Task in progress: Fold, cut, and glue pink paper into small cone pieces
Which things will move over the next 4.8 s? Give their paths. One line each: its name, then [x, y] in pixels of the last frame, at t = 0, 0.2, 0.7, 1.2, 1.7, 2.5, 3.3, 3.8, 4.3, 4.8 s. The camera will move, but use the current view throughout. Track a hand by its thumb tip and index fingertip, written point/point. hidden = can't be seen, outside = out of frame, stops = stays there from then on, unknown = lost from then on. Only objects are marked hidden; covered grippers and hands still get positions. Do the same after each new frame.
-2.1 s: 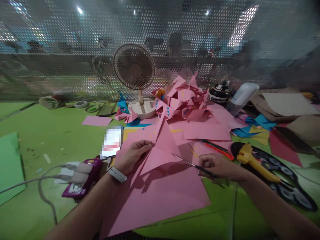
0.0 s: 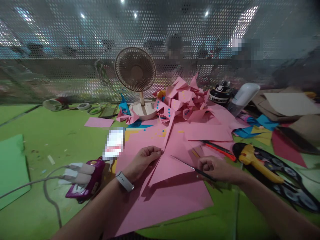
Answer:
folded pink paper: [166, 159] [167, 159] [169, 162] [171, 162] [171, 162] [168, 159] [167, 154] [170, 156] [169, 159] [173, 179]
black-handled scissors: [195, 169] [195, 169] [194, 170] [192, 170] [191, 170] [197, 170] [207, 137] [205, 140] stops
left hand: [164, 153]/[164, 155] [164, 153]/[164, 155] [166, 155]/[165, 158] [166, 156]/[165, 159] [166, 156]/[166, 159] [163, 152]/[163, 154] [161, 151]/[160, 147] [165, 156]/[163, 152] [162, 155]/[163, 150] [165, 186]/[174, 165]
right hand: [195, 177]/[201, 175] [195, 176]/[201, 174] [194, 177]/[201, 175] [193, 179]/[202, 174] [191, 177]/[201, 174] [195, 175]/[201, 173] [208, 142]/[211, 144] [201, 165]/[189, 156] [199, 154]/[190, 146] [191, 179]/[185, 179]

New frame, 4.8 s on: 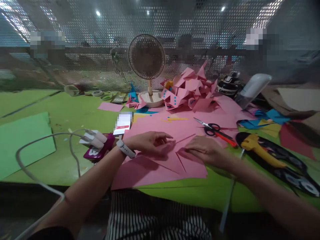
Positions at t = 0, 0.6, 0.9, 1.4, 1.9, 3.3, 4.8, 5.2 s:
folded pink paper: [173, 151] [176, 152] [175, 151] [175, 152] [176, 153] [176, 153] [179, 153] [179, 154]
left hand: [165, 156]/[174, 141] [169, 144]/[171, 145] [170, 144]/[169, 145] [169, 144]/[172, 145] [171, 156]/[175, 148] [174, 166]/[181, 152] [175, 168]/[179, 151] [175, 171]/[179, 151]
right hand: [189, 151]/[184, 152] [186, 143]/[185, 147] [184, 149]/[182, 151] [183, 149]/[180, 145] [183, 145]/[180, 140] [183, 146]/[179, 141] [185, 176]/[178, 149] [189, 182]/[179, 151]

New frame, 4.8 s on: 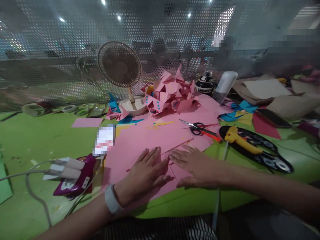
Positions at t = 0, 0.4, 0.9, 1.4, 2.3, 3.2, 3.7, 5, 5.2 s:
folded pink paper: [170, 163] [171, 164] [171, 163] [173, 165] [172, 163] [173, 163] [168, 163] [159, 165] [159, 165]
left hand: [168, 181]/[170, 160] [169, 184]/[170, 160] [169, 186]/[171, 161] [176, 164]/[168, 173] [174, 167]/[167, 174] [172, 168]/[166, 176] [159, 167]/[164, 153] [158, 178]/[162, 156] [158, 175]/[163, 158]
right hand: [179, 189]/[169, 158] [184, 193]/[170, 160] [190, 192]/[172, 162] [190, 191]/[173, 162] [177, 162]/[188, 165] [177, 163]/[188, 164] [172, 159]/[184, 162] [161, 163]/[167, 164] [161, 165]/[165, 162]

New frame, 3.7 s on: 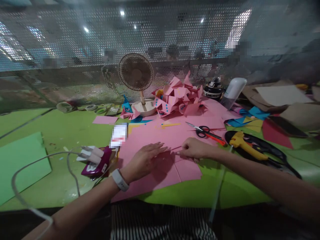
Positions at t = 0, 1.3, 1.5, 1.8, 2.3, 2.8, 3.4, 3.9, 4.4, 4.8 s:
folded pink paper: [173, 159] [165, 160] [164, 160] [162, 160] [162, 160] [165, 160] [170, 157] [171, 156] [170, 157] [168, 158]
left hand: [164, 161]/[169, 150] [163, 170]/[168, 152] [163, 167]/[168, 154] [158, 162]/[167, 151] [155, 158]/[163, 151] [162, 168]/[166, 163] [158, 166]/[169, 159] [160, 170]/[172, 162] [162, 175]/[171, 164] [161, 175]/[170, 164]
right hand: [176, 156]/[187, 160] [167, 158]/[172, 160] [166, 160]/[170, 158] [169, 169]/[161, 162] [165, 181]/[163, 162] [165, 175]/[165, 158] [179, 161]/[177, 157] [180, 160]/[178, 157] [174, 158]/[179, 160] [170, 161]/[180, 163]

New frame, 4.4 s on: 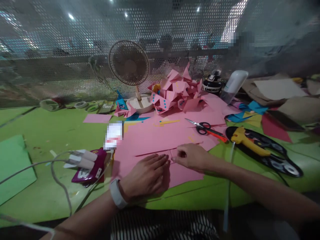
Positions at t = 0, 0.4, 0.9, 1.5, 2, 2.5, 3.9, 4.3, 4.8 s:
folded pink paper: [170, 157] [169, 158] [169, 158] [168, 159] [169, 160] [167, 159] [171, 141] [169, 150] [166, 142]
left hand: [164, 177]/[172, 165] [162, 177]/[172, 164] [165, 176]/[172, 164] [152, 181]/[162, 168] [172, 164]/[162, 174] [166, 165]/[153, 174] unknown
right hand: [175, 157]/[181, 160] [171, 161]/[181, 162] [172, 163]/[181, 161] [174, 163]/[181, 162] [174, 163]/[180, 162] [172, 164]/[181, 161] [181, 140]/[174, 135] [177, 151]/[168, 148] [177, 149]/[168, 147]

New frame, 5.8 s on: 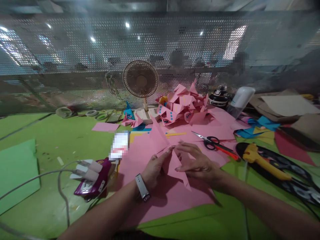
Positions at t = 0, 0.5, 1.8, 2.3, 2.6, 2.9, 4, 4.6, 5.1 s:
folded pink paper: [171, 152] [167, 148] [167, 148] [166, 148] [166, 150] [166, 148] [170, 146] [182, 158] [178, 145]
right hand: [183, 175]/[178, 172] [180, 160]/[179, 165] [179, 161]/[182, 170] [180, 159]/[181, 159] [178, 161]/[180, 171] [177, 163]/[180, 171] [181, 160]/[187, 167] [188, 154]/[191, 159] [188, 149]/[184, 161]

